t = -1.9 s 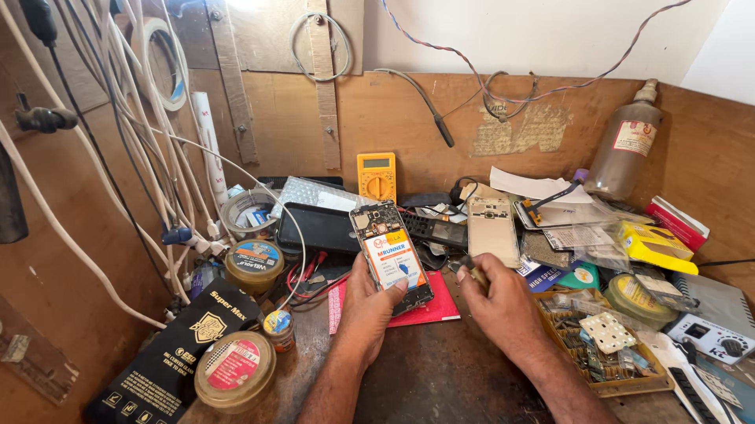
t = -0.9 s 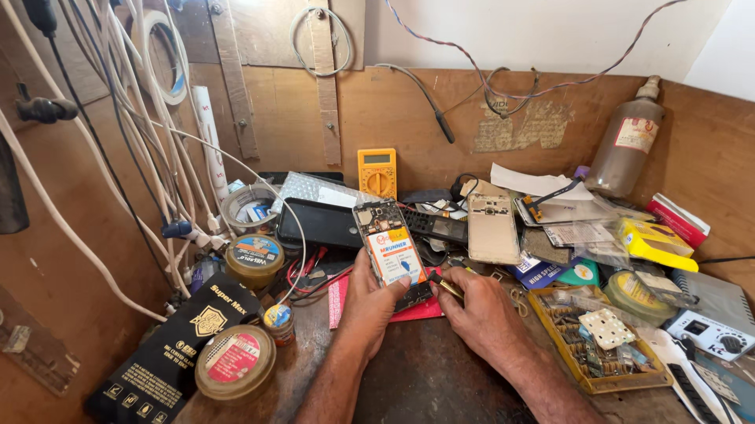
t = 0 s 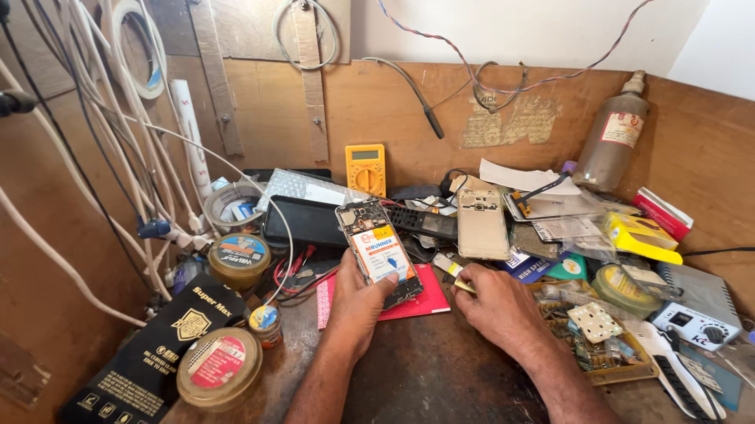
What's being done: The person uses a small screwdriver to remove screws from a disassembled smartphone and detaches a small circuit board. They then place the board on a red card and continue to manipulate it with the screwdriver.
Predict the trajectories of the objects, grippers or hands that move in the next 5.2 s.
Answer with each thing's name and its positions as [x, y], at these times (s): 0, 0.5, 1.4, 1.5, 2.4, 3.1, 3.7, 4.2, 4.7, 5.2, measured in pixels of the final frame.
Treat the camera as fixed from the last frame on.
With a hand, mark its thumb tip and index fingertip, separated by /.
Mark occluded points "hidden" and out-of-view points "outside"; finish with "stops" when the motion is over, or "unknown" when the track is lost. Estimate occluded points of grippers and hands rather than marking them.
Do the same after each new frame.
small yellow screwdriver: [462, 285] [480, 264] [461, 257] [461, 257] [430, 271] [429, 267] [431, 268] [425, 279] [432, 268] [432, 275]
left hand: [396, 278]/[377, 240] [394, 279]/[380, 242] [395, 290]/[378, 244] [396, 290]/[380, 243] [392, 291]/[378, 245] [393, 291]/[382, 247] [394, 294]/[384, 249] [398, 295]/[391, 254] stops
right hand: [459, 291]/[464, 283] [463, 261]/[476, 249] [459, 258]/[474, 238] [456, 261]/[475, 233] [425, 280]/[444, 239] [420, 277]/[435, 234] [431, 270]/[441, 228] [430, 276]/[442, 231] [424, 278]/[437, 234] [431, 268]/[439, 228]

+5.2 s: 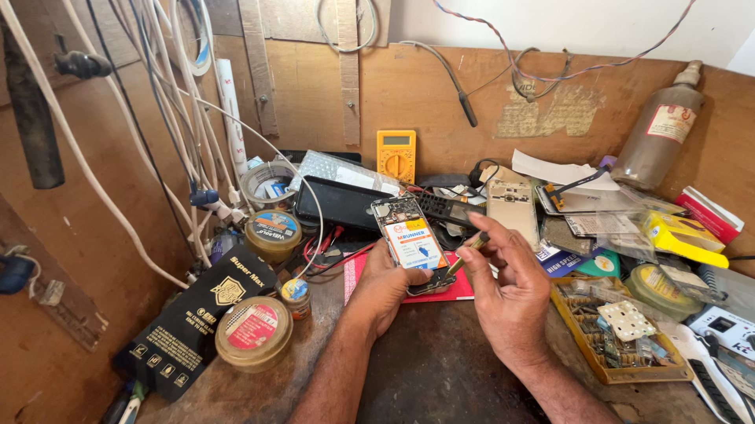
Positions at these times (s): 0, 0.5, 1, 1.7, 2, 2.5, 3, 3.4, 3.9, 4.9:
opened smartphone with battery: [412, 244] [411, 244] [412, 244] [410, 242] [409, 235] [491, 246] [398, 233] [399, 234] [396, 236] [404, 236]
small yellow screwdriver: [464, 258] [461, 257] [466, 251] [509, 232] [520, 247] [527, 251] [498, 263] [485, 275] [502, 265] [480, 270]
left hand: [428, 275]/[416, 234] [427, 276]/[416, 234] [427, 276]/[415, 234] [429, 273]/[413, 233] [430, 271]/[413, 231] [454, 286]/[469, 241] [424, 266]/[407, 233] [424, 267]/[407, 238] [423, 267]/[403, 237] [411, 245]/[410, 229]
right hand: [463, 251]/[474, 212] [470, 251]/[482, 210] [461, 253]/[481, 206] [507, 241]/[524, 211] [507, 240]/[521, 228] [515, 244]/[529, 230] [476, 264]/[488, 265] [463, 293]/[479, 289] [482, 265]/[494, 268] [462, 265]/[470, 254]

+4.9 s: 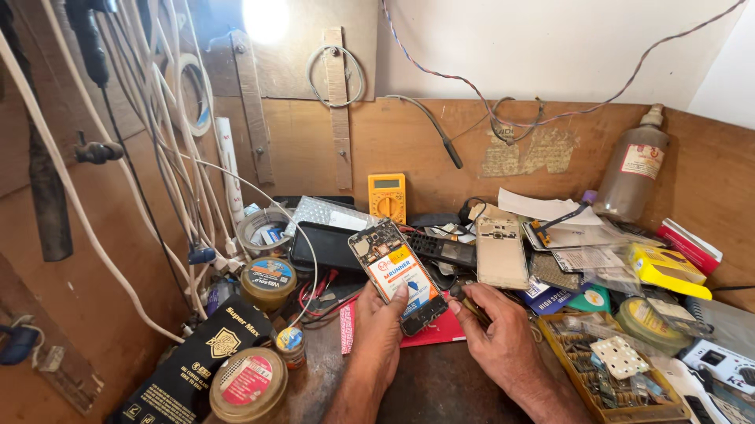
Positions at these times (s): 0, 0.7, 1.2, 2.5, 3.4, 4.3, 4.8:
opened smartphone with battery: [398, 277] [404, 283] stops
small yellow screwdriver: [472, 309] [466, 313] [468, 311] [484, 293] [529, 290] [507, 296] [501, 300]
small black circuit board: [425, 317] [428, 324] [430, 329] [437, 310] [479, 293] [467, 301] [464, 301]
left hand: [404, 285]/[402, 269] [409, 289]/[410, 277] stops
right hand: [454, 305]/[461, 293] [449, 314]/[452, 298] [449, 310]/[453, 304] [464, 299]/[458, 296] [505, 280]/[505, 279] [490, 300]/[493, 298] [481, 310]/[490, 304]

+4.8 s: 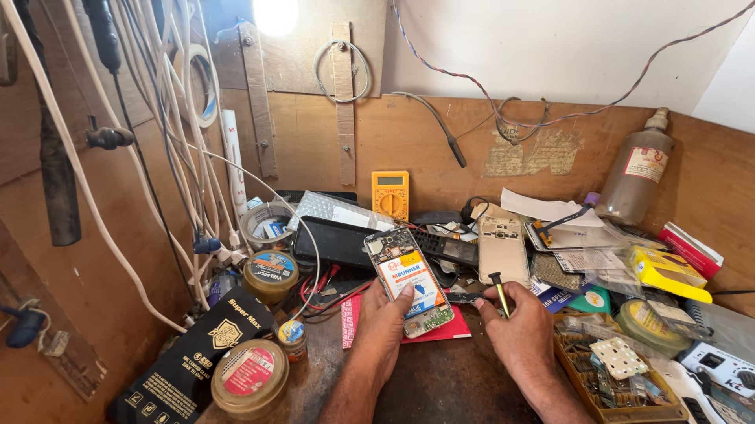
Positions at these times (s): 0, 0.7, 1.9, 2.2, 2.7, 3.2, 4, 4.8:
small yellow screwdriver: [503, 297] [478, 305] [474, 303] stops
left hand: [412, 285]/[411, 270] [409, 284]/[410, 269] [410, 285]/[410, 270] [414, 291]/[410, 269] [423, 308]/[410, 267] [423, 309]/[410, 267] [422, 309]/[410, 266] [427, 313]/[410, 270]
right hand: [482, 306]/[491, 301] [458, 306]/[458, 312] stops

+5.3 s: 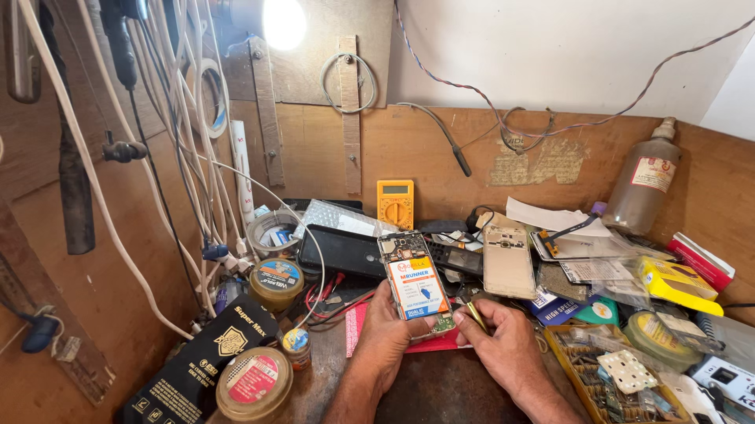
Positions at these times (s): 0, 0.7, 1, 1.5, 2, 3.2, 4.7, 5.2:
left hand: [434, 324]/[415, 278] [422, 295]/[408, 279] [401, 282]/[409, 279] [418, 296]/[408, 280] [403, 290]/[409, 277] [424, 314]/[404, 276] [434, 333]/[416, 282] [429, 322]/[418, 280]

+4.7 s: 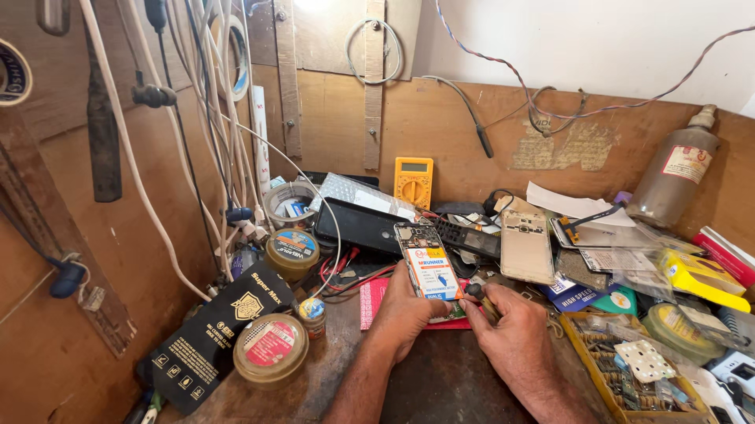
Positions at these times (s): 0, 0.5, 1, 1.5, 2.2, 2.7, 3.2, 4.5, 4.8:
small yellow screwdriver: [486, 305] [484, 305] [487, 305] [484, 306] [484, 305] [484, 305] [479, 310] stops
right hand: [465, 303]/[485, 305] [464, 302]/[485, 304] [466, 303]/[488, 309] [464, 306]/[482, 306] [470, 303]/[476, 299] [465, 305]/[478, 301] [467, 308]/[474, 297] [461, 316]/[467, 301] [463, 316]/[469, 302]

